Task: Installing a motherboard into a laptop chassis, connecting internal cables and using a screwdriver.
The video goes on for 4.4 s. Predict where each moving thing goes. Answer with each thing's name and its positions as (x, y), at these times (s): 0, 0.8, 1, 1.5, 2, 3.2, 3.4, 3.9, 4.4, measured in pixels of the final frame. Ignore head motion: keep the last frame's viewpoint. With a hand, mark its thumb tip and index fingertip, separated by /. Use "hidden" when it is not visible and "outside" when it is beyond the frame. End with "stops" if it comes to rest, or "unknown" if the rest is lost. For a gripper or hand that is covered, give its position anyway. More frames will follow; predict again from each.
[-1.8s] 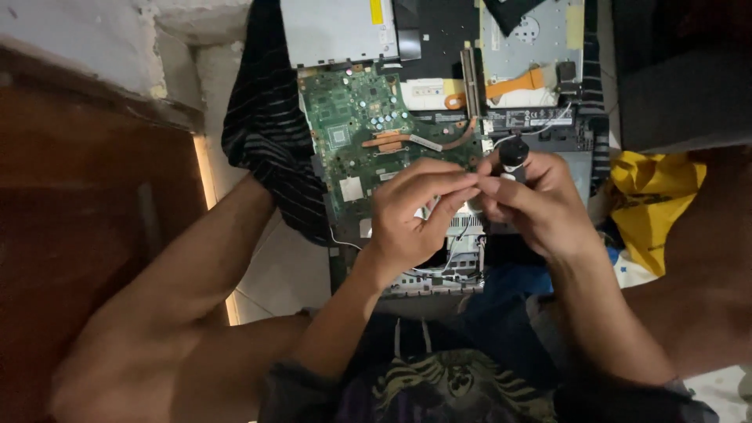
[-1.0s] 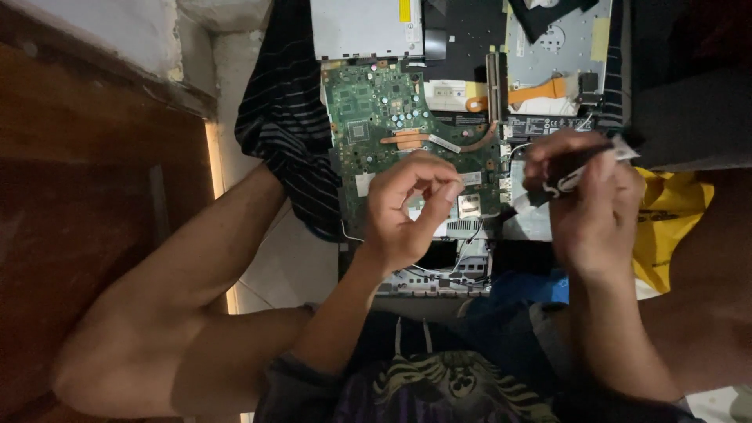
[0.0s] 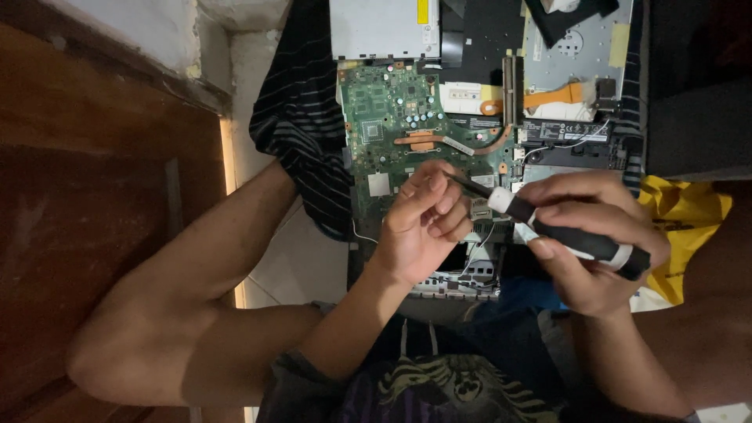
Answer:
black and white screwdriver: (558, 229) (554, 211) (553, 210) (555, 206) (603, 166) (536, 152) (537, 152) (508, 157) (503, 158)
tiny screw: (444, 172) (443, 183) (445, 186) (443, 193) hidden hidden hidden hidden hidden
left hand: (438, 184)/(447, 172) (435, 192)/(435, 180) (437, 194)/(437, 185) (448, 202)/(443, 185) (378, 140)/(324, 110) (428, 150)/(406, 131) (427, 151)/(402, 127) (425, 153)/(405, 137) (426, 153)/(405, 138)
right hand: (528, 242)/(542, 217) (530, 232)/(566, 199) (533, 233)/(568, 199) (545, 233)/(574, 190) (585, 181)/(643, 156) (516, 170)/(576, 133) (516, 167)/(573, 133) (491, 169)/(534, 142) (488, 168)/(529, 138)

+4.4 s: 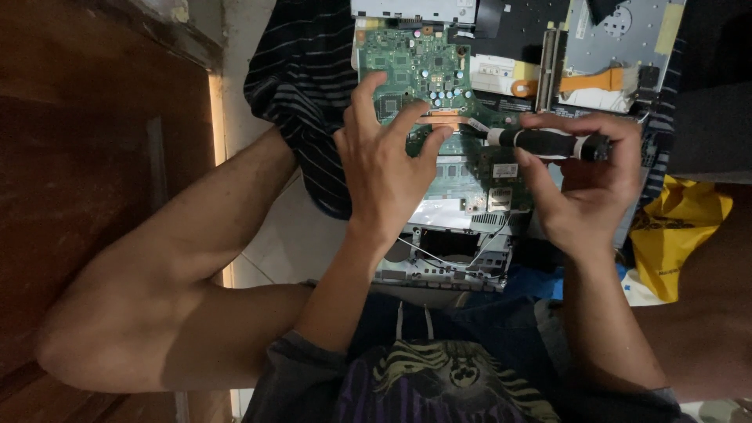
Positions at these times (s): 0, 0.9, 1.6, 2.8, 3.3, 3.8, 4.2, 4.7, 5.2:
black and white screwdriver: (541, 142) (494, 124) (501, 132) (523, 126) (514, 126) (510, 129) (507, 133) (515, 128) (514, 129)
left hand: (447, 131)/(427, 113) (442, 130)/(418, 95) (398, 105)/(360, 48) stops
right hand: (519, 151)/(576, 121) (507, 139)/(502, 92) (501, 146)/(508, 101) (505, 142)/(526, 78) (484, 136)/(528, 89) (502, 142)/(511, 102) (490, 140)/(506, 110) (483, 131)/(533, 91) (496, 141)/(524, 94)

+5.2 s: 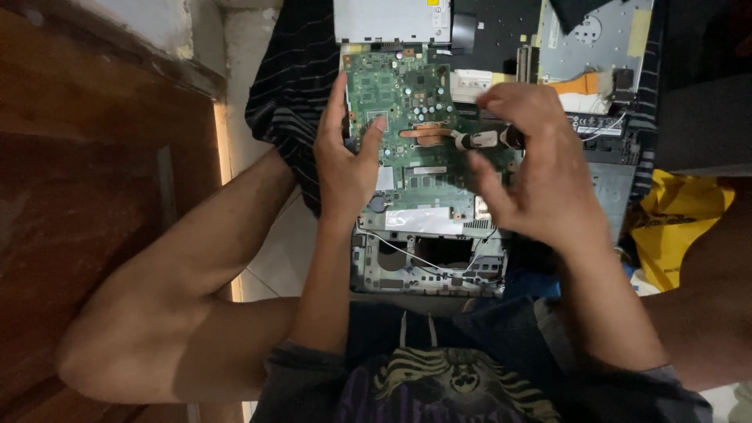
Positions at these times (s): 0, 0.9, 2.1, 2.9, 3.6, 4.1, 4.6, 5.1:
right hand: (472, 151)/(491, 106) (461, 144)/(505, 113) (456, 147)/(503, 105) (471, 147)/(490, 116) (471, 155)/(490, 120) (458, 143)/(493, 119) (471, 153)/(485, 116) (465, 140)/(509, 98)

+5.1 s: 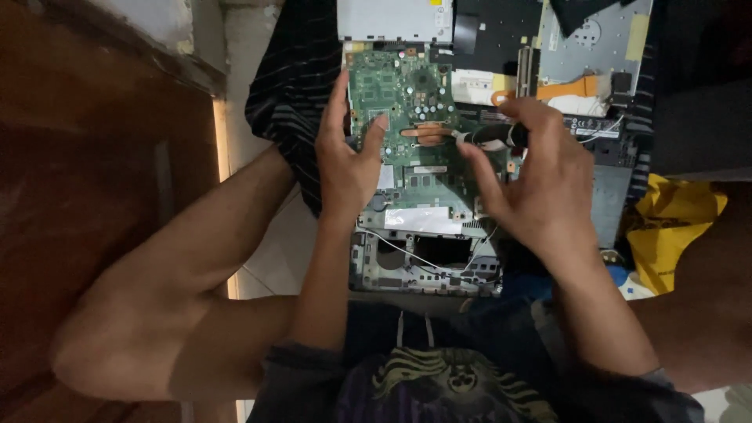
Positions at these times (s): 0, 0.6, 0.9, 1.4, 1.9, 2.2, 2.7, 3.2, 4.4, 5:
black and white screwdriver: (491, 137) (730, 117) (649, 190) (622, 215) (610, 218) (612, 218) (613, 220) (550, 240) (553, 190) (566, 184)
left hand: (383, 123)/(347, 75) (379, 123)/(346, 70) (382, 122)/(348, 67) (383, 120)/(347, 67) (381, 121)/(347, 65) (382, 120)/(346, 67) (381, 123)/(349, 74) (504, 204)/(525, 190) (450, 175)/(460, 166) (440, 176)/(447, 159)
right hand: (468, 142)/(513, 100) (700, 96)/outside (661, 178)/(671, 144) (610, 178)/(611, 173) (603, 178)/(605, 173) (603, 179)/(603, 174) (606, 178)/(607, 168) (513, 213)/(509, 213) (569, 191)/(615, 163) (573, 189)/(644, 183)

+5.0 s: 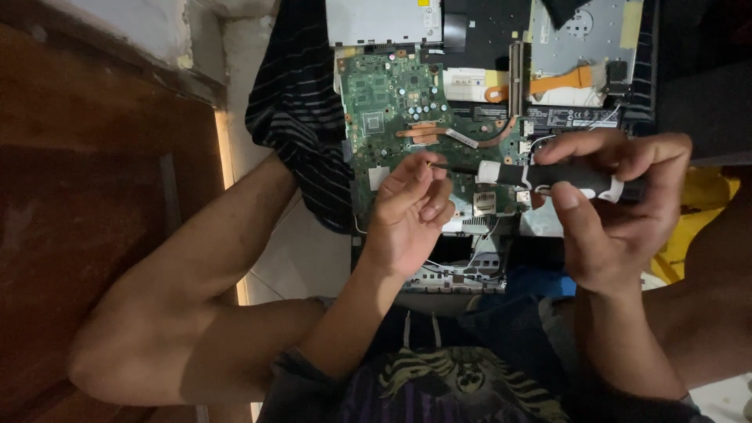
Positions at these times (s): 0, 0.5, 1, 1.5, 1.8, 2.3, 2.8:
black and white screwdriver: (550, 179) (525, 198) (510, 187) (546, 166) (512, 159) (479, 154) (470, 154)
tiny screw: (428, 163) (412, 166) (401, 163) hidden hidden hidden hidden
left hand: (427, 175)/(434, 158) (410, 175)/(416, 164) (401, 176)/(405, 165) (378, 157)/(365, 125) (396, 137)/(342, 96) stops
right hand: (558, 183)/(627, 174) (510, 210)/(573, 184) (502, 206)/(539, 173) (545, 181)/(580, 151) (505, 171)/(532, 146) (473, 163)/(494, 140) (462, 161)/(483, 143)

